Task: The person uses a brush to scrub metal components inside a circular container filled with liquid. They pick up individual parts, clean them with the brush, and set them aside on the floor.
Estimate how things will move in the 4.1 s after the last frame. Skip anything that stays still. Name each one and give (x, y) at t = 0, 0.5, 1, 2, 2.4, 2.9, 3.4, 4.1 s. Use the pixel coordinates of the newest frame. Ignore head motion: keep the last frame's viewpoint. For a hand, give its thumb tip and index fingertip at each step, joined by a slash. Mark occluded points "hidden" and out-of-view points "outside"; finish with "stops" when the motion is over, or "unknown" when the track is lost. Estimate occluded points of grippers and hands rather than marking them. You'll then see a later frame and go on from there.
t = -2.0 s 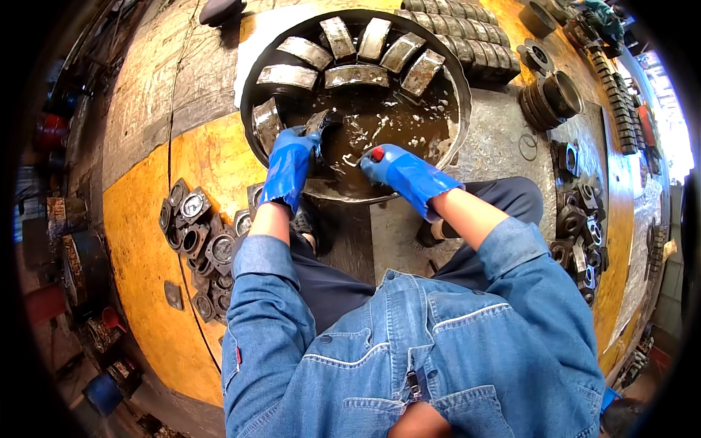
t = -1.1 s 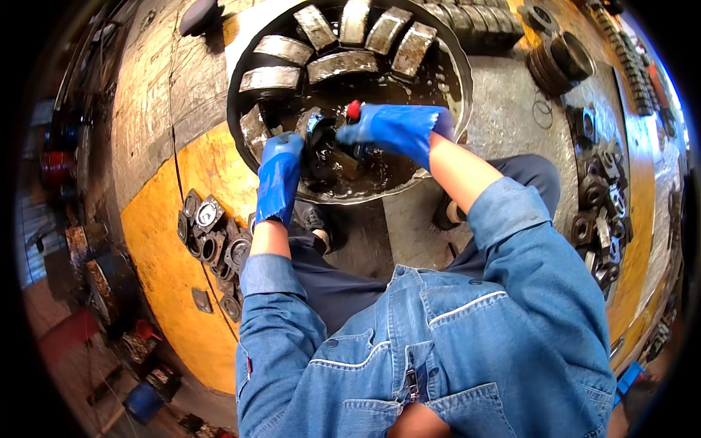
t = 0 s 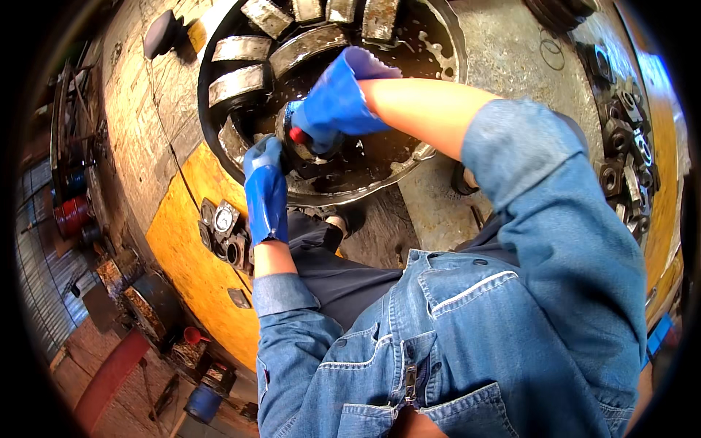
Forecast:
brush with red-tipped handle: (307, 142) (325, 133) (332, 126) (310, 136) (327, 139) (322, 133) (334, 119) (312, 134)
square metal bearing housing: (300, 138) (307, 132) (310, 128) (305, 137) (305, 132) (308, 128) (308, 132) (304, 136)
right hand: (325, 138)/(327, 129) (318, 148)/(319, 138) (316, 123)/(315, 131) (307, 146)/(309, 145) (332, 154)/(325, 144) (322, 143)/(325, 138) (337, 100)/(322, 110) (308, 141)/(313, 145)

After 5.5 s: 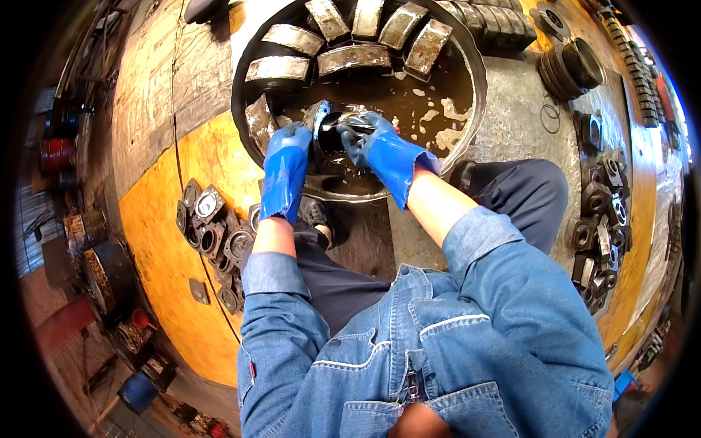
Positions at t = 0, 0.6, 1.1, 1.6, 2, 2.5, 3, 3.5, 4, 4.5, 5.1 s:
brush with red-tipped handle: (365, 128) (344, 128) (351, 144) (331, 135) (367, 124) (350, 120) (358, 141) (342, 128) (355, 140) (367, 119) (356, 120)
square metal bearing housing: (329, 132) (328, 132) (328, 131) (320, 133) (329, 131) (335, 127) (327, 123) (326, 124) (332, 120) (335, 118) (330, 124)
left hand: (305, 128)/(300, 128) (305, 126)/(305, 128) (307, 123)/(309, 123) (301, 129)/(302, 127) (304, 126)/(304, 122) (312, 120)/(312, 117) (312, 123)/(314, 120) (312, 125)/(312, 126) (319, 120)/(314, 118) (323, 118)/(317, 119) (319, 120)/(319, 126)
right hand: (364, 112)/(349, 119) (337, 136)/(333, 137) (344, 154)/(337, 142) (326, 142)/(330, 138) (370, 108)/(355, 114) (341, 124)/(339, 129) (342, 156)/(341, 141) (334, 144)/(332, 137) (342, 144)/(339, 127) (354, 123)/(353, 127) (347, 118)/(346, 125)

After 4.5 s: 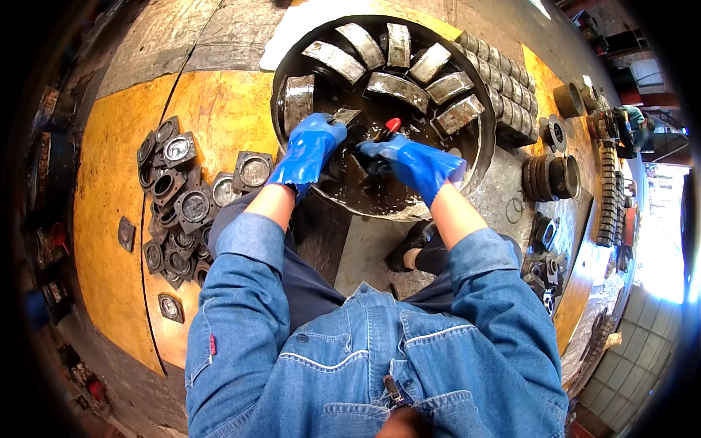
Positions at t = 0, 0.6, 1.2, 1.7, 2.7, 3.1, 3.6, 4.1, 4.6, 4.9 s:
brush with red-tipped handle: (375, 146) (365, 142) (359, 151) (376, 145) (384, 146) (404, 154) (397, 174) (436, 129) (420, 152) (417, 152)
square metal bearing housing: (348, 131) (343, 134) (343, 135) (352, 129) (347, 132) (348, 128) (349, 130) (365, 142) (377, 153) (378, 152)
left hand: (340, 126)/(330, 124) (338, 125)/(331, 132) (343, 130)/(338, 129) (347, 124)/(341, 123) (343, 125)/(339, 127) (350, 132)/(336, 128) (356, 147)/(330, 129) (365, 167)/(343, 136) (366, 174)/(361, 139) (366, 180)/(355, 140)
right hand: (363, 143)/(358, 147) (360, 136)/(353, 142) (369, 151)/(355, 133) (363, 146)/(367, 152) (370, 146)/(378, 147) (393, 149)/(392, 153) (384, 174)/(379, 174) (443, 131)/(429, 125) (418, 139)/(409, 138) (408, 142)/(406, 153)

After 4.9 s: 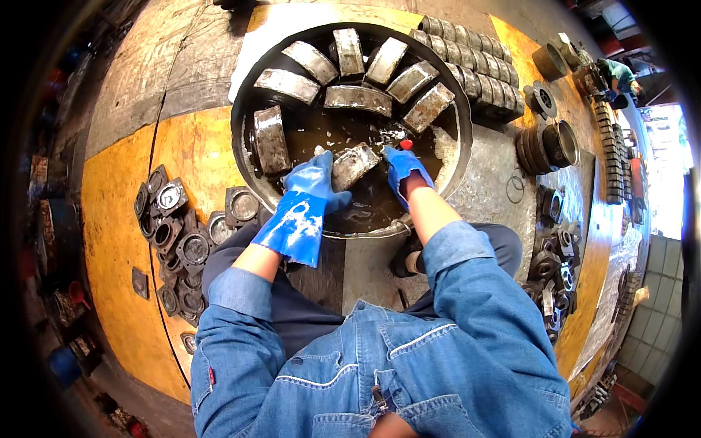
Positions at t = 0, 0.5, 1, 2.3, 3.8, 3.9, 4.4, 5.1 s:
brush with red-tipped handle: (398, 154) (406, 146) (399, 149) (356, 125) (394, 143) (390, 146) (387, 147) (385, 152)
square metal bearing housing: (353, 166) (350, 168) (348, 170) (338, 174) (358, 172) (356, 175) (357, 178) (363, 176)
left hand: (345, 198)/(327, 159) (337, 204)/(313, 167) (337, 206)/(310, 175) (347, 187)/(365, 190) (368, 197)/(346, 183) (368, 196)/(342, 183) (364, 205)/(339, 186) (369, 202)/(350, 189)
right hand: (385, 147)/(387, 158) (405, 136)/(395, 137) (384, 151)/(385, 158) (346, 130)/(346, 122) (388, 138)/(379, 140) (383, 145)/(372, 147) (386, 157)/(373, 151) (374, 155)/(374, 162)

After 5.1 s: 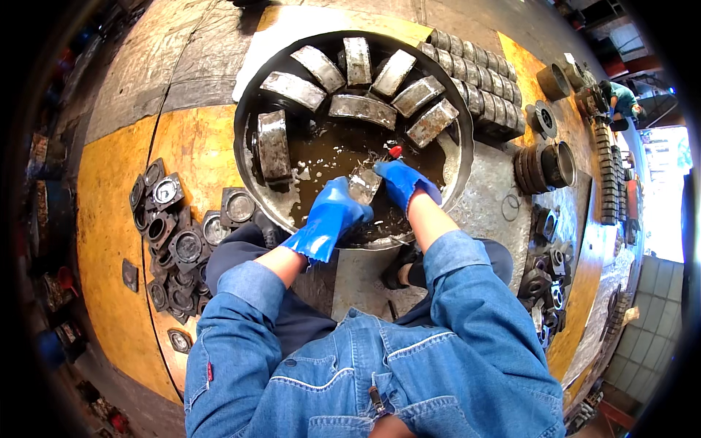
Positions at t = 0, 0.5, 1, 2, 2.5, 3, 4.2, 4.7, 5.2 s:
brush with red-tipped handle: (387, 163) (421, 154) (371, 148) (348, 153) (360, 204) (358, 175) (363, 155) (380, 153) (362, 200)
square metal bearing housing: (364, 186) (355, 163) (330, 170) (322, 177) (322, 174) (325, 176) (320, 177) (318, 176) (323, 174)
left hand: (368, 213)/(349, 198) (368, 178)/(361, 169) (333, 169)/(329, 166) (307, 165)/(316, 144) (294, 169)/(305, 145) (303, 166)/(317, 150) (294, 172)/(308, 149) stops
right hand: (375, 166)/(375, 173) (420, 149)/(409, 151) (373, 140)/(365, 143) (341, 154)/(335, 155) (359, 218)/(355, 212) (354, 177)/(349, 168) (355, 161)/(350, 151) (378, 148)/(371, 160) (355, 195)/(360, 200)

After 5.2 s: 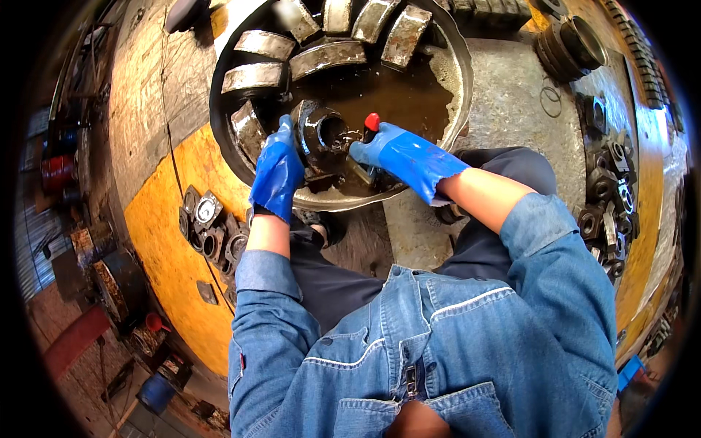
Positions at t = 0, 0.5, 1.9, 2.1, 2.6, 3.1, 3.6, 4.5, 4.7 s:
brush with red-tipped handle: (366, 149) (377, 91) (360, 158) (359, 139) (330, 104) (365, 121) (360, 111) (369, 128) (344, 163)
square metal bearing housing: (321, 137) (321, 138) (321, 136) (321, 138) (320, 141) (320, 136) (337, 131) (335, 151) (319, 169)
left hand: (291, 150)/(288, 122) (292, 149)/(292, 121) (296, 138)/(295, 119) (297, 137)/(295, 118) (295, 145)/(299, 120) (310, 119)/(300, 139) (329, 101)/(335, 103) (349, 165)/(323, 129) (329, 183)/(309, 148)
right hand: (353, 148)/(366, 149) (361, 92)/(364, 97) (360, 173)/(351, 169) (367, 143)/(360, 139) (325, 112)/(319, 105) (361, 123)/(368, 124) (345, 106)/(349, 108) (359, 125)/(354, 124) (339, 161)/(335, 155)

